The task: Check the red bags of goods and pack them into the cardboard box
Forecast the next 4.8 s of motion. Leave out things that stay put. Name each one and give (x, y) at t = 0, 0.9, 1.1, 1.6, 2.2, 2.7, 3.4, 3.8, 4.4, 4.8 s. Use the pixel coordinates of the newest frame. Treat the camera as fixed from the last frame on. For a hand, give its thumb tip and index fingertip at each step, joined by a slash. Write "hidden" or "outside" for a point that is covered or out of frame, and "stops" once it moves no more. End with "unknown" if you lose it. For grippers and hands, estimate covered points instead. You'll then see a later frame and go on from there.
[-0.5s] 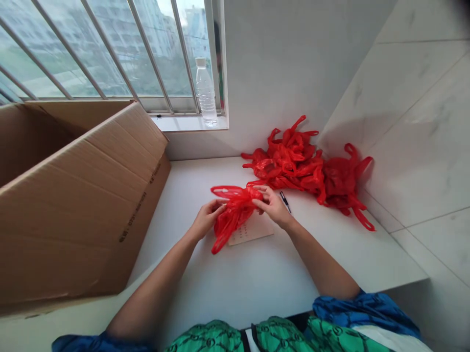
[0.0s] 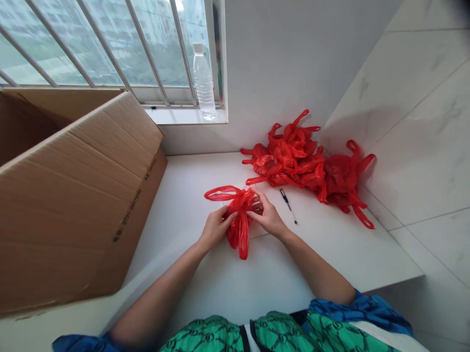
red plastic bag of goods: (239, 214) (237, 215) (238, 217) (240, 226) (240, 220) (240, 213) (238, 212) (238, 216) (237, 211) (237, 210)
left hand: (237, 212)/(235, 216) (226, 207)/(227, 207) (226, 206)/(229, 202) (237, 215)/(234, 202) (236, 213)/(237, 205) (220, 202)/(220, 194) (227, 208)/(224, 209) (226, 207)/(229, 202) (239, 218)/(236, 199) unknown
right hand: (248, 211)/(253, 187) (256, 206)/(254, 194) (256, 206)/(249, 197) (245, 219)/(243, 204) (248, 213)/(245, 203) (257, 205)/(256, 197) (249, 220)/(253, 211) (254, 202)/(253, 196) (239, 211)/(241, 193) (239, 211)/(242, 193)

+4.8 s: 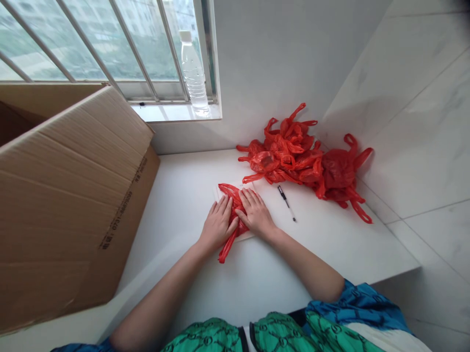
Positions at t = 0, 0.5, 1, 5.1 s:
right hand: (236, 211)/(239, 192) (237, 211)/(239, 193) (241, 207)/(241, 191) (300, 132)/(295, 129)

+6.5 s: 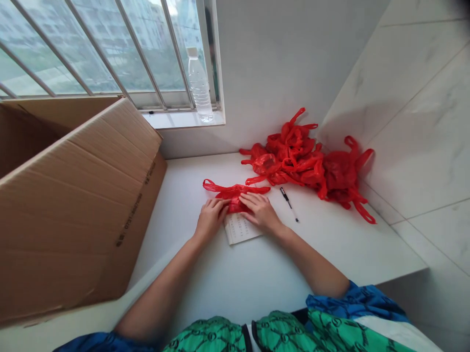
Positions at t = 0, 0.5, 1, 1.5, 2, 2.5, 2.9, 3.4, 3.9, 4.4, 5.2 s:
red plastic bag of goods: (235, 198) (234, 200) (236, 201) (245, 201) (234, 198) (240, 204) (240, 203) (234, 200) (237, 198) stops
left hand: (227, 206)/(230, 201) (232, 212)/(229, 207) (231, 210)/(232, 201) (238, 206)/(239, 206) (231, 192)/(233, 187) (215, 192)/(234, 196) (205, 198)/(234, 195) (193, 191)/(224, 190) (214, 198)/(221, 192) (220, 205)/(223, 192) (218, 208)/(224, 192)
right hand: (242, 211)/(239, 197) (239, 215)/(239, 200) (243, 209)/(242, 199) (260, 200)/(259, 198) (243, 222)/(234, 223) (257, 198)/(253, 194) (254, 200)/(252, 198) (251, 207)/(247, 197) (255, 205)/(254, 193) (257, 201)/(254, 195) (260, 200)/(262, 191)

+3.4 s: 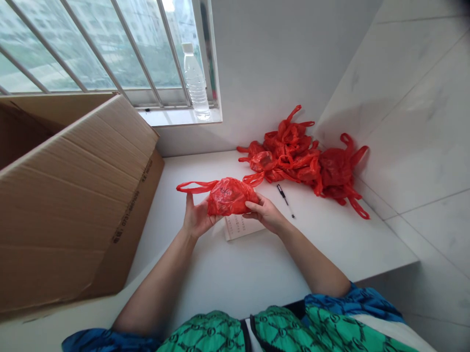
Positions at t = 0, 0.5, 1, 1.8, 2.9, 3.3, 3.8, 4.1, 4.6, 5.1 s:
red plastic bag of goods: (231, 198) (233, 195) (234, 195) (236, 196) (235, 201) (236, 202) (235, 203) (235, 202) (236, 211) (235, 211)
left hand: (190, 189)/(220, 188) (211, 196)/(217, 190) (216, 203)/(219, 190) (214, 205)/(221, 190) (222, 203)/(223, 200) (222, 201)/(226, 198) (220, 199)/(222, 198) (220, 201)/(223, 199) (228, 204)/(233, 202) (226, 201)/(231, 199)
right hand: (246, 204)/(243, 194) (250, 202)/(250, 190) (252, 198)/(250, 192) (256, 197)/(258, 189) (250, 205)/(252, 188) (254, 195)/(254, 191) (250, 204)/(252, 191) (251, 201)/(252, 194) (243, 208)/(245, 194) (245, 205)/(245, 192)

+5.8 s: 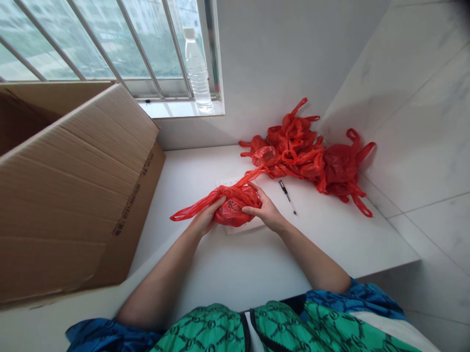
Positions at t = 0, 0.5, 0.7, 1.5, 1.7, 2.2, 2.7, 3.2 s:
left hand: (227, 196)/(232, 195) (226, 196)/(231, 195) (225, 196)/(232, 195) (209, 201)/(221, 194) (212, 193)/(223, 201) (221, 198)/(218, 190) (249, 212)/(247, 194) (248, 213)/(246, 196)
right hand: (244, 209)/(248, 182) (244, 211)/(248, 181) (245, 210)/(248, 181) (256, 198)/(256, 183) (254, 198)/(257, 203) (253, 199)/(252, 197) (257, 200)/(255, 201) (255, 202)/(253, 202)

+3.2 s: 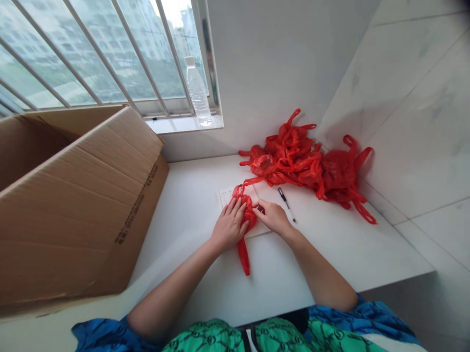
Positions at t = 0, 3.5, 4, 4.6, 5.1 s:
red plastic bag of goods: (244, 213) (75, 274) hidden hidden hidden
red plastic bag of goods: (262, 163) (262, 163) (262, 163) (266, 170) (242, 209)
right hand: (255, 209)/(253, 209) (247, 215)/(250, 215) (261, 174)/(259, 170) (274, 156)/(271, 155) (248, 196)/(247, 197)

